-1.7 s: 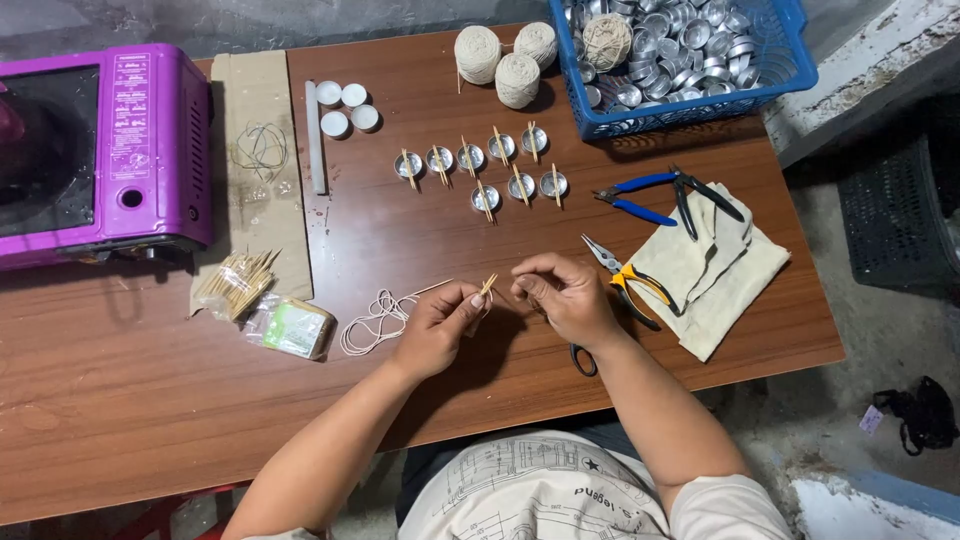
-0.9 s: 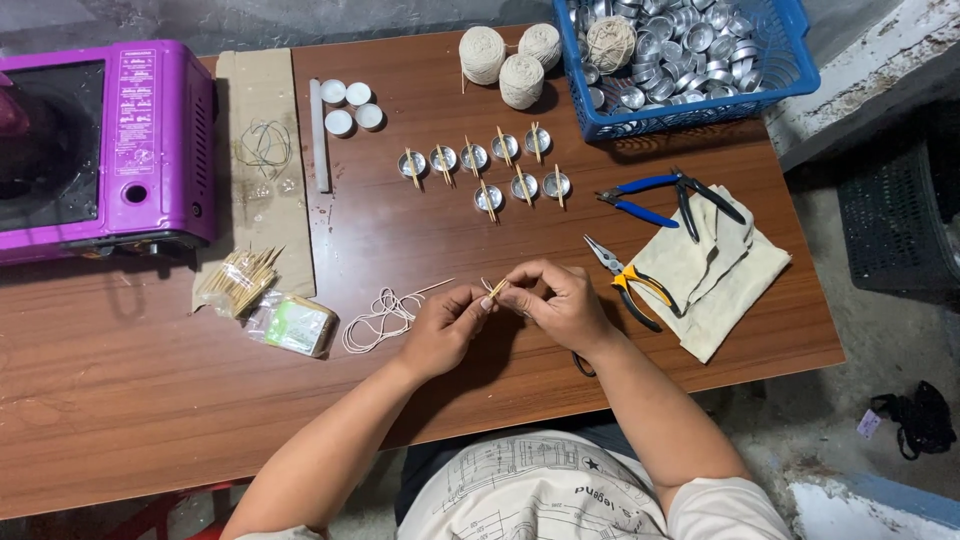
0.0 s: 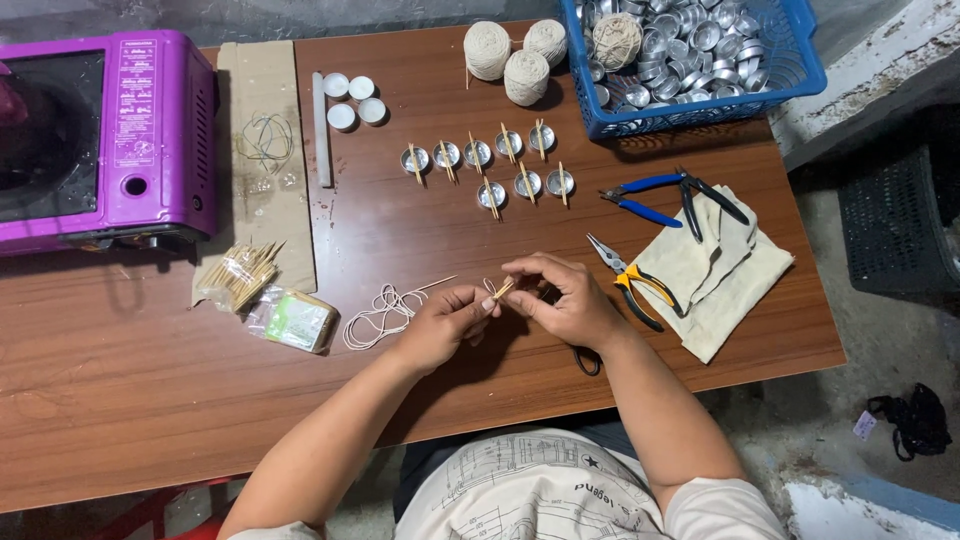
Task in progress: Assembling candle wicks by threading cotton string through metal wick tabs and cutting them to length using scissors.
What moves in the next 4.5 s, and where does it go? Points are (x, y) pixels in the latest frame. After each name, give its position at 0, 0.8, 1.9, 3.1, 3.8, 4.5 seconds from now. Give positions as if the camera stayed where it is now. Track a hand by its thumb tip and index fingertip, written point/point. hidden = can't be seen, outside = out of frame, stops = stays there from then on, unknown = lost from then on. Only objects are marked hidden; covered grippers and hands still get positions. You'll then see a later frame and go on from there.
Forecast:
right hand: (508, 295)/(504, 270) (500, 307)/(492, 273) (503, 314)/(491, 288) (503, 310)/(506, 313) (505, 307)/(510, 314) (593, 280)/(587, 263)

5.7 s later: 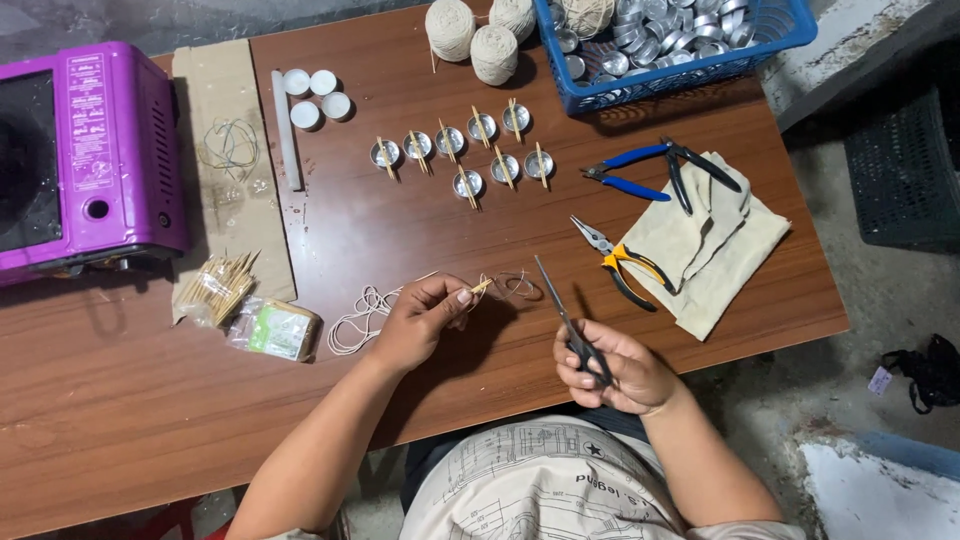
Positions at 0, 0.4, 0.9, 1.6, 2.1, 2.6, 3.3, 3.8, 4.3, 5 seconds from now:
black-handled scissors: (573, 330) (560, 373) (525, 377) (509, 350) (511, 349) (520, 342) (568, 308) (554, 315) (543, 321) (543, 321)
yellow-handled needle-nose pliers: (615, 256) (615, 256) (615, 256) (615, 256) (615, 256) (615, 256) (615, 256) (615, 256) (619, 259) (521, 348)
toothpick pair clamping a wick: (478, 287) (477, 286) (475, 283) (480, 287) (480, 288) (475, 283) (477, 294) (478, 295) (479, 291) (460, 280)
right hand: (589, 363)/(557, 338) (537, 421)/(527, 374) (532, 409)/(508, 408) (502, 366)/(492, 368) (498, 366)/(494, 370) (504, 378)/(501, 362) (573, 335)/(583, 310) (576, 340)/(569, 319) (619, 277)/(638, 234) (547, 336)/(541, 353)

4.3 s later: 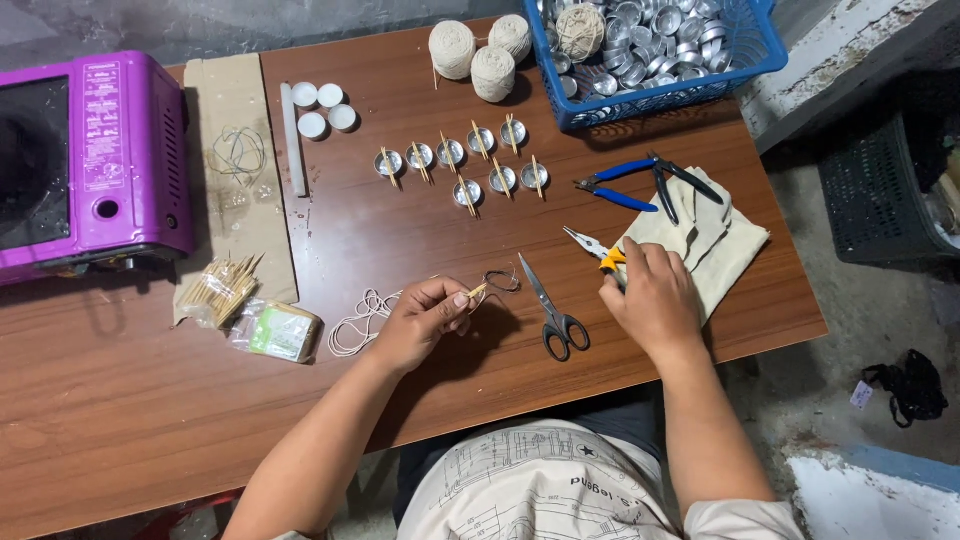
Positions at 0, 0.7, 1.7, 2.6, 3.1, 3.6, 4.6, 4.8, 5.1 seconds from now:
yellow-handled needle-nose pliers: (610, 260) (522, 333) (553, 313) (549, 316) (528, 351) (533, 367) (532, 326) (533, 329) (511, 349)
toothpick pair clamping a wick: (477, 291) (459, 280) (472, 311) (472, 310) (467, 323) (481, 329) (471, 293) stops
left hand: (465, 297)/(471, 305) (453, 288)/(462, 293) (463, 317)/(469, 325) (464, 314)/(470, 324) (466, 328)/(472, 334) (472, 323)/(478, 329) (462, 303)/(461, 301) stops
right hand: (610, 281)/(627, 239) (544, 331)/(537, 348) (560, 333)/(568, 323) (557, 334)/(570, 323) (544, 345)/(540, 361) (544, 351)/(547, 377) (542, 322)/(547, 349) (548, 318)/(542, 335) (526, 348)/(526, 370)

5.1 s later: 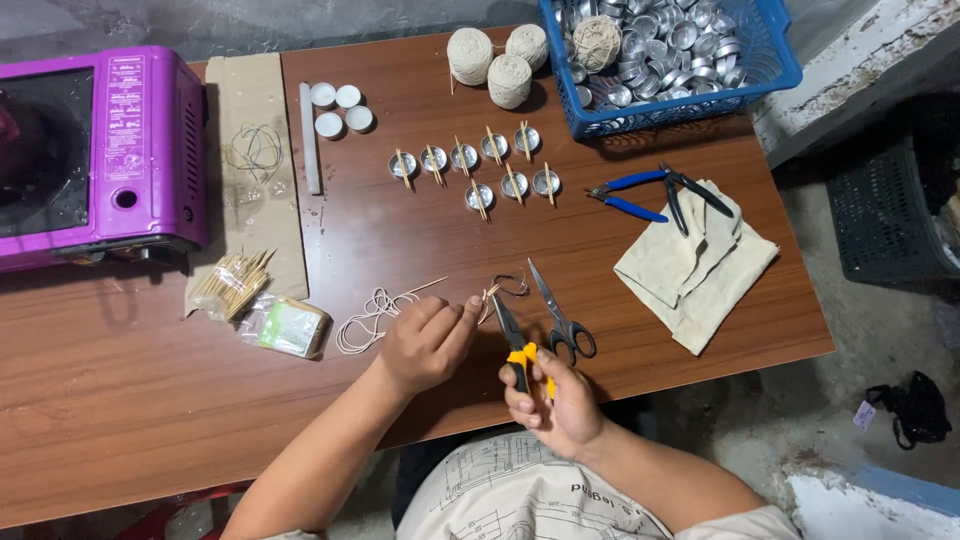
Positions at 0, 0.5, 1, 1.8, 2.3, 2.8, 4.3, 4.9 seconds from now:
black-handled scissors: (559, 316) (559, 316) (559, 316) (581, 304) (544, 338) (567, 324) (528, 343) (525, 345)
yellow-handled needle-nose pliers: (522, 354) (564, 338) (615, 268) stops
toothpick pair clamping a wick: (489, 294) (478, 282) (467, 270) (465, 271) (462, 268) (464, 271) (468, 284) (469, 284)
left hand: (473, 309)/(479, 298) (464, 291)/(465, 293) (459, 276)/(460, 287) (456, 275)/(457, 285) (453, 277)/(457, 284) (456, 278)/(460, 286) (461, 287)/(459, 299) (461, 288)/(461, 300)
right hand: (536, 353)/(535, 375) (585, 346)/(562, 334) (607, 289)/(626, 282) (599, 345)/(588, 312) (554, 341)/(540, 337) (552, 366)/(541, 343) (530, 366)/(497, 373) (517, 371)/(496, 372)

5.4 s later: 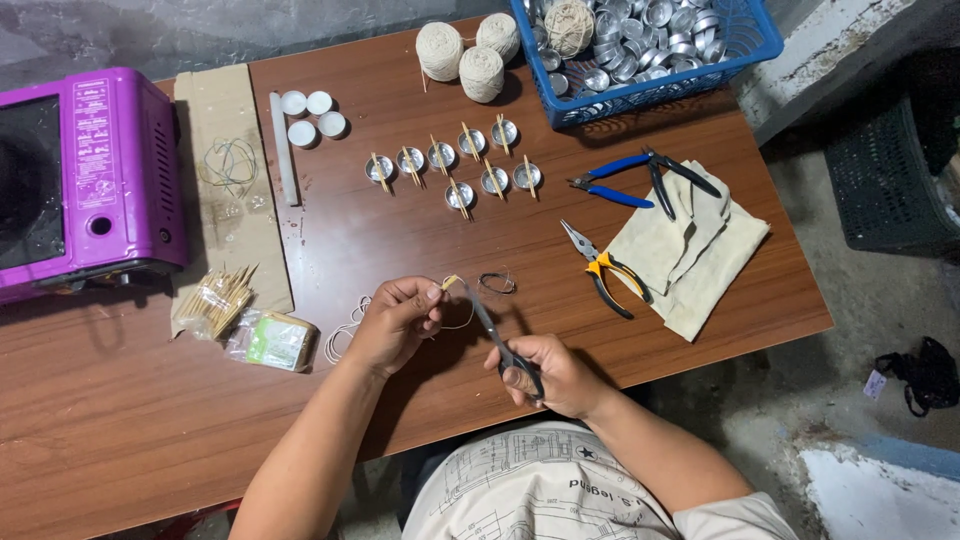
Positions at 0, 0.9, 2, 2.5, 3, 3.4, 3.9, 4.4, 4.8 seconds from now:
black-handled scissors: (502, 348) (548, 317) (564, 332) stops
yellow-handled needle-nose pliers: (598, 264) (598, 264) (598, 264) (598, 264) (601, 262) (624, 260) (624, 268) (522, 341) (515, 335)
toothpick pair clamping a wick: (447, 282) (456, 276) (490, 297) (486, 295) (467, 282) (460, 274) (454, 274) (454, 284) (457, 287)
left hand: (440, 288)/(442, 298) (444, 285)/(444, 281) (482, 310)/(479, 302) (477, 306)/(484, 306) (466, 297)/(472, 298) (455, 291)/(461, 293) stops
right hand: (498, 371)/(489, 367) (579, 348)/(581, 342) (495, 304)/(494, 308) (499, 307)/(502, 300) (599, 288)/(613, 244) (635, 276)/(643, 278) (648, 279)/(633, 285) (540, 344)/(536, 358) (529, 338)/(526, 354)

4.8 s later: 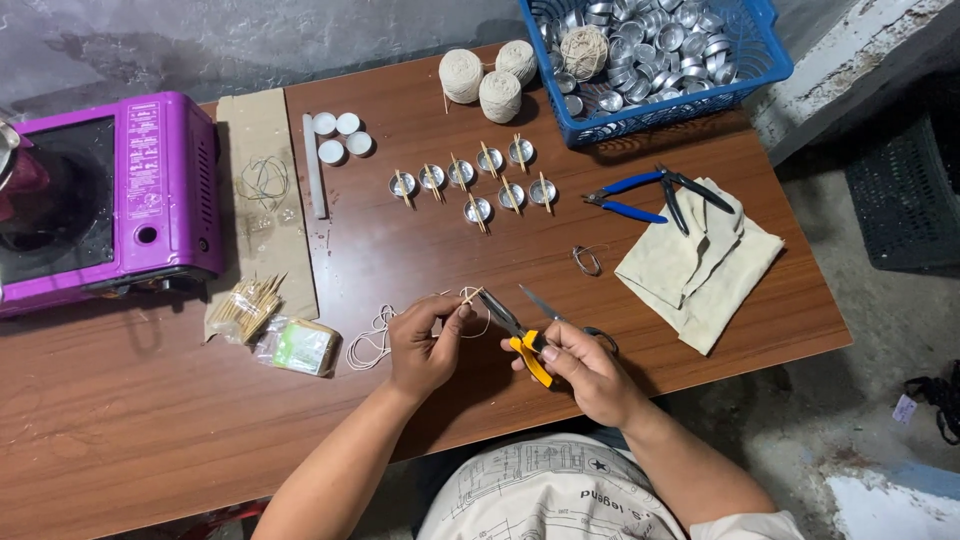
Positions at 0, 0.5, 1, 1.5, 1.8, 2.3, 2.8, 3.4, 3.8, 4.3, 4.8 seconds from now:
left hand: (464, 303)/(471, 304) (471, 305)/(477, 304) (477, 310)/(481, 302) (458, 297)/(455, 277) (460, 299)/(453, 282) (473, 320)/(484, 314) (485, 317)/(469, 303) (458, 297)/(452, 319) (462, 301)/(446, 273) (463, 319)/(474, 305) (493, 321)/(473, 305)

